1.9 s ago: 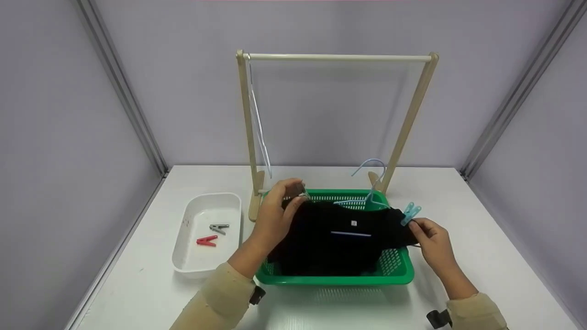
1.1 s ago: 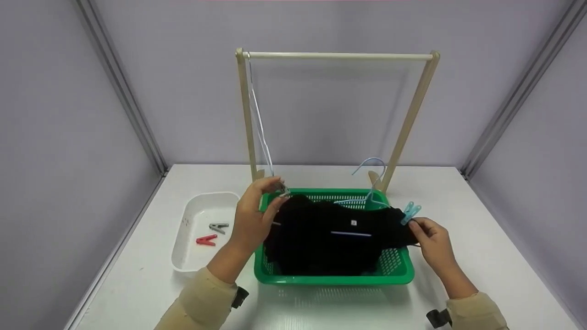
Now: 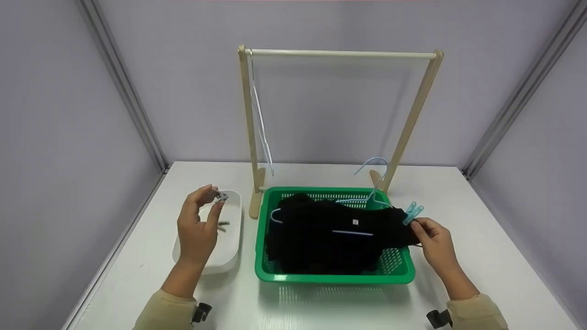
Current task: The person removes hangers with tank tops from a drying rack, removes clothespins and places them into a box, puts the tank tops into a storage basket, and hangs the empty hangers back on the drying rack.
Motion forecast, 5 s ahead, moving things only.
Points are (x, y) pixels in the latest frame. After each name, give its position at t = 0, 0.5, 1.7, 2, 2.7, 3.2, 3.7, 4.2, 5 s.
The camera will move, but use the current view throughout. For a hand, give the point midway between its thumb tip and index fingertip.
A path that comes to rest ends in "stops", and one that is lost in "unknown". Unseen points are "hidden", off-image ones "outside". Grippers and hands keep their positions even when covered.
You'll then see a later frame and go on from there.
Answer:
gray clothespin: (221, 196) (203, 205) (195, 219) (195, 224) (203, 232) hidden hidden hidden hidden
left hand: (215, 195) (200, 204) (198, 215) (200, 220) (207, 230) (207, 233) (207, 232) (207, 226) (208, 200)

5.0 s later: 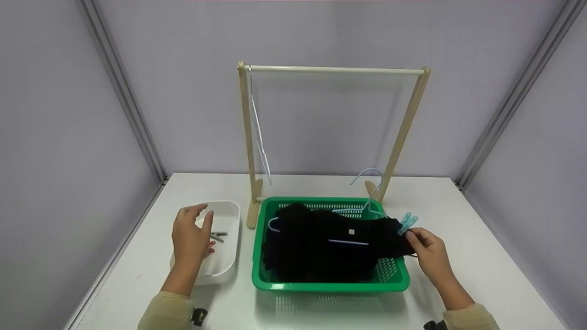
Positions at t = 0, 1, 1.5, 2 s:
left hand: (207, 210) (234, 184) (270, 171) (312, 168)

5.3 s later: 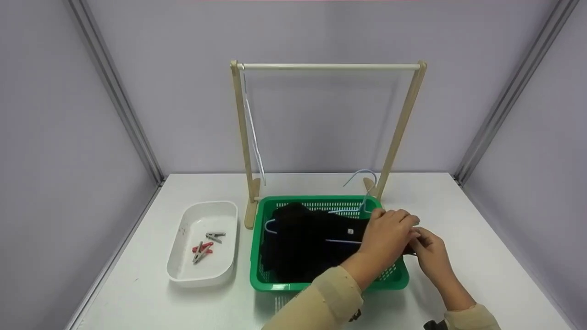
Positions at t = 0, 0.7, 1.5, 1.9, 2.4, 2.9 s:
turquoise clothespin: (415, 224) (416, 220) (395, 214) (381, 209) (361, 204) hidden
black tank top: (332, 243) (333, 243) (327, 240) (320, 239) (352, 251) hidden
light blue hanger: (355, 213) (355, 212) (352, 211) (337, 213) (370, 213) hidden
left hand: (416, 226) (416, 221) (402, 213) (389, 209) (366, 203) unknown

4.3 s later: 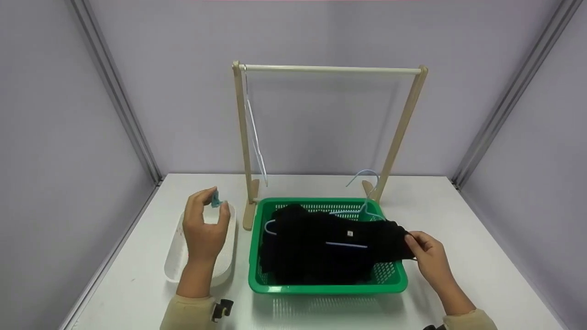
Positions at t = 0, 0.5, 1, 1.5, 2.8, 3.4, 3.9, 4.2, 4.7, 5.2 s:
turquoise clothespin: (216, 199) (194, 216) (194, 228) (198, 233) hidden hidden hidden (194, 243) stops
left hand: (218, 197) (198, 211) (195, 226) (196, 233) (200, 234) (202, 227) (212, 212) (223, 208) (251, 206) (284, 208)

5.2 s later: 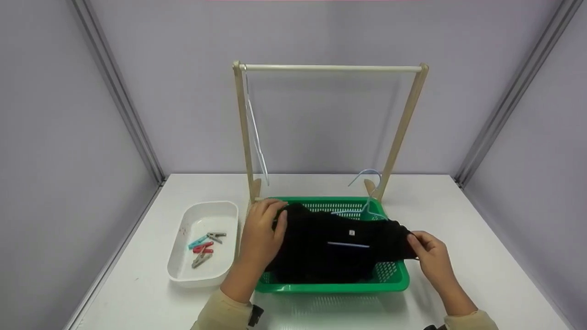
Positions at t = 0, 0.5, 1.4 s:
left hand: (285, 207) (306, 215) (298, 214)

